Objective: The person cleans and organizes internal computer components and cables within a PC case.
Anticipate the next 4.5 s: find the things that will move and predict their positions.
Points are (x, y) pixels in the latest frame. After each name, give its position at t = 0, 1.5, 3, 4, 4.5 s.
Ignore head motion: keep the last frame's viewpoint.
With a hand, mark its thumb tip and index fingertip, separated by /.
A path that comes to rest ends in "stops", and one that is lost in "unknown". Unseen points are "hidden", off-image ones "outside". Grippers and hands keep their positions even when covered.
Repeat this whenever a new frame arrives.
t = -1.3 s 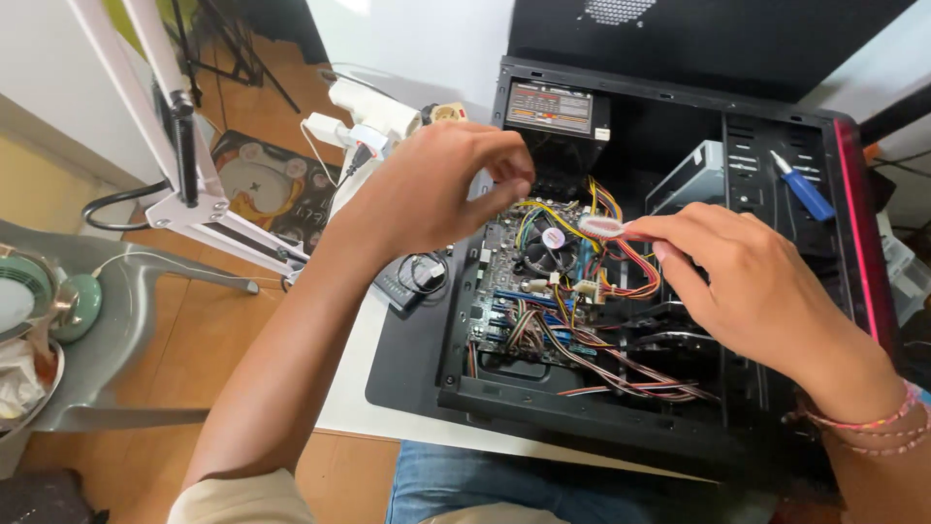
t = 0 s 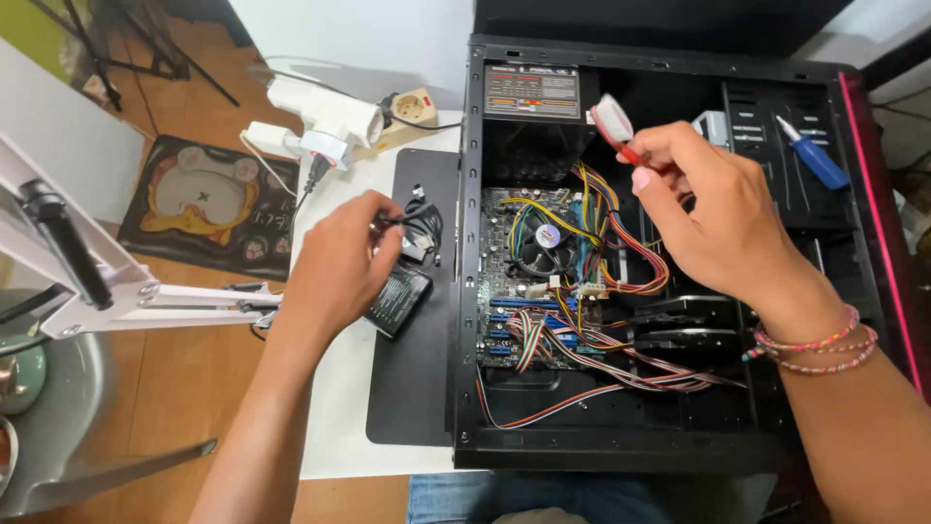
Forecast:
red toothbrush: (631, 154) (785, 136) (788, 163) (791, 173) (837, 137)
black SATA data cable: (416, 229) (732, 175) (738, 172) (716, 190) (751, 122)
left hand: (396, 229)/(393, 216) (724, 170)/(733, 137) (714, 181)/(710, 164) (673, 176)/(675, 158) (684, 99)/(688, 50)
right hand: (638, 173)/(636, 150) (755, 135)/(727, 148) (737, 190)/(743, 154) (746, 185)/(754, 131) (785, 145)/(792, 140)

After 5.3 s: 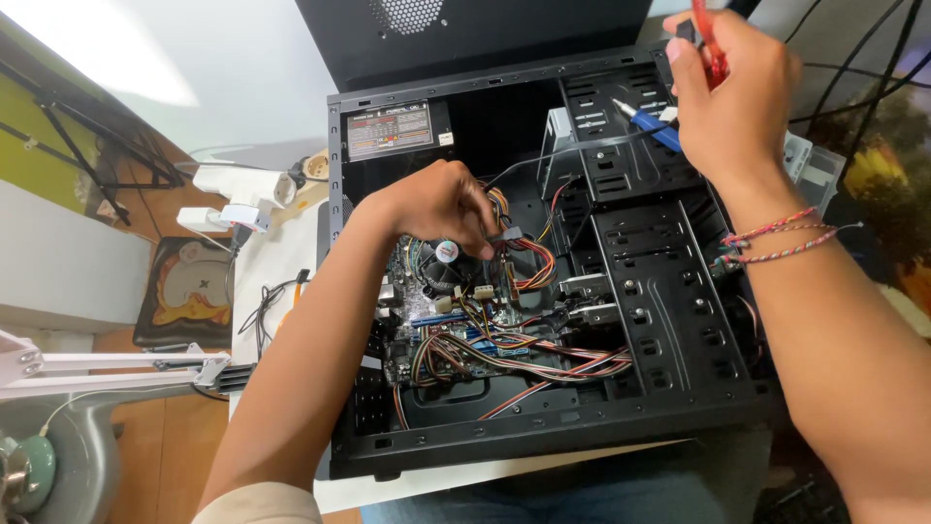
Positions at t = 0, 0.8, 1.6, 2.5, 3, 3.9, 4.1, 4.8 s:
red toothbrush: (713, 58) (697, 73) (606, 123) (605, 118) (605, 120) (619, 99) (600, 114) (584, 123)
black SATA data cable: (567, 150) (569, 160) (502, 148) (492, 116) (519, 134) (495, 184) (485, 194) (497, 199)
left hand: (483, 257)/(490, 237) (475, 267)/(482, 251) (508, 223)/(514, 222) (512, 203)/(524, 199) (506, 174)/(514, 171) (491, 109)/(457, 109) (472, 83)/(439, 90) (521, 139)/(520, 116)
right hand: (676, 43)/(673, 27) (654, 76)/(686, 86) (572, 118)/(574, 108) (567, 142)/(564, 113) (569, 130)/(583, 124) (596, 95)/(594, 88) (571, 116)/(583, 121) (556, 131)/(564, 118)

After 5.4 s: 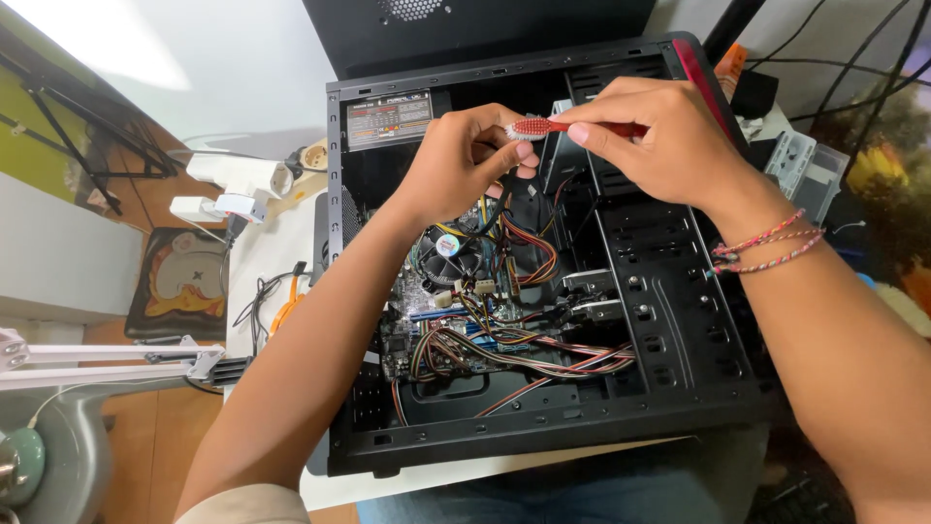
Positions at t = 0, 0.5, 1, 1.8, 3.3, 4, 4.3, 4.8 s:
black SATA data cable: (496, 211) (505, 222) (506, 223) (506, 226) stops
left hand: (526, 148)/(530, 138) (525, 155)/(526, 147) (528, 158)/(524, 156) (530, 162)/(534, 152) (529, 187)/(539, 177) (529, 182)/(542, 172) (528, 183)/(534, 180) (527, 188)/(535, 178)
right hand: (575, 134)/(564, 117) (574, 146)/(567, 129) (576, 141)/(571, 123) (582, 146)/(578, 128) (586, 165)/(581, 144) (594, 160)/(594, 138) (586, 165)/(588, 149) (583, 164)/(584, 146)

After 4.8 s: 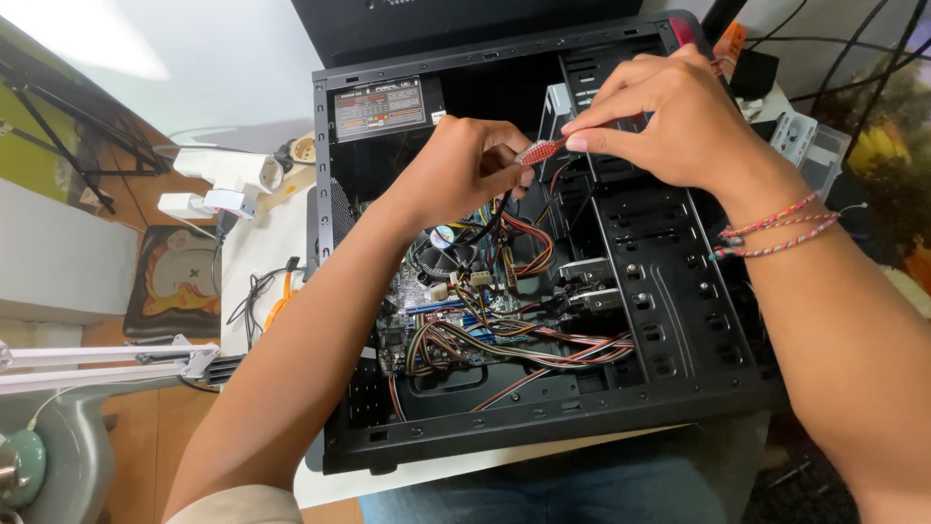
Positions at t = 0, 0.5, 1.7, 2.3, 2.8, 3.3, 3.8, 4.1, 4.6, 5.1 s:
red toothbrush: (596, 130) (603, 133) (622, 114) (621, 111) (617, 120) (642, 78) (622, 84) (599, 108) (593, 109) (598, 102)
black SATA data cable: (495, 218) (496, 221) (492, 217) (491, 215) (497, 221) (489, 190) (481, 161) (486, 164) (496, 177) (499, 179)
left hand: (520, 175)/(527, 165) (520, 175)/(527, 164) (526, 176)/(533, 163) (519, 170)/(529, 159) (519, 172)/(529, 165) (526, 162)/(517, 147) (507, 130)/(497, 121) (510, 126)/(519, 123) (509, 133)/(526, 133) (510, 134)/(529, 133)
right hand: (577, 149)/(577, 130) (583, 156)/(582, 136) (594, 133)/(595, 115) (599, 130)/(598, 112) (594, 137)/(601, 117) (612, 95)/(623, 75) (611, 90)/(602, 76) (584, 115)/(576, 105) (579, 121)/(569, 107) (589, 109)/(578, 97)

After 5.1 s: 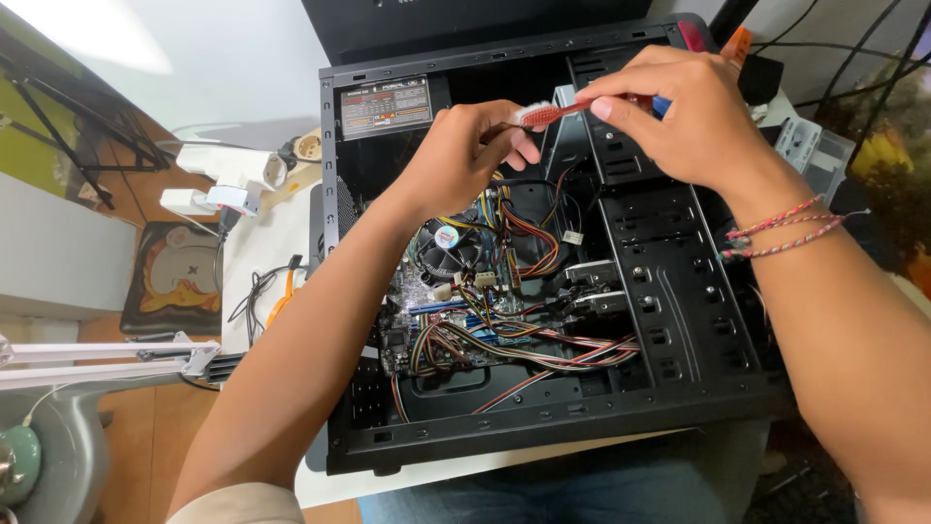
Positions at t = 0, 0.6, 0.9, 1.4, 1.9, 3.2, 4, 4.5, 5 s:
black SATA data cable: (506, 178) (507, 181) (509, 180) (510, 185) (510, 185) (503, 175) (511, 195) stops
left hand: (518, 133)/(537, 132) (515, 136)/(537, 135) (514, 137)/(544, 117) (522, 132)/(541, 125) (520, 133)/(540, 126) (523, 130)/(534, 134) (514, 135)/(532, 120) (514, 142)/(540, 119) (519, 133)/(535, 112)

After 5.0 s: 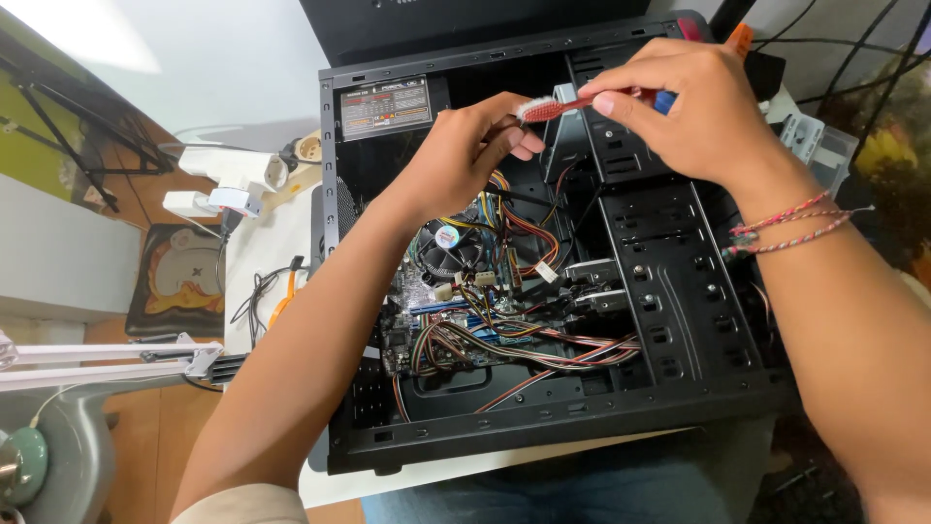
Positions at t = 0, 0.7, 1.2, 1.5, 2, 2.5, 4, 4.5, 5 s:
red toothbrush: (611, 96) (649, 153) (639, 159) (628, 188) stops
black SATA data cable: (509, 195) (523, 179) (531, 181) (559, 178) (691, 200) (755, 200) (559, 170) (524, 190) (523, 194)
small yellow-handled brush: hidden hidden hidden hidden (826, 234) (771, 252) (634, 60) (625, 72) (627, 73)
left hand: (517, 132)/(533, 111) (528, 147)/(549, 129) (538, 149)/(557, 129) (570, 166)/(586, 145) (685, 211)/(708, 190) (742, 214)/(772, 187) (568, 141)/(573, 102) (561, 140)/(562, 106) (558, 141)/(562, 102)
right hand: (600, 104)/(593, 88) (633, 132)/(638, 118) (617, 125)/(635, 113) (654, 99)/(668, 83) (839, 212)/(843, 209) (764, 257)/(783, 262) (616, 63)/(620, 77) (610, 70)/(619, 83) (613, 76)/(612, 71)

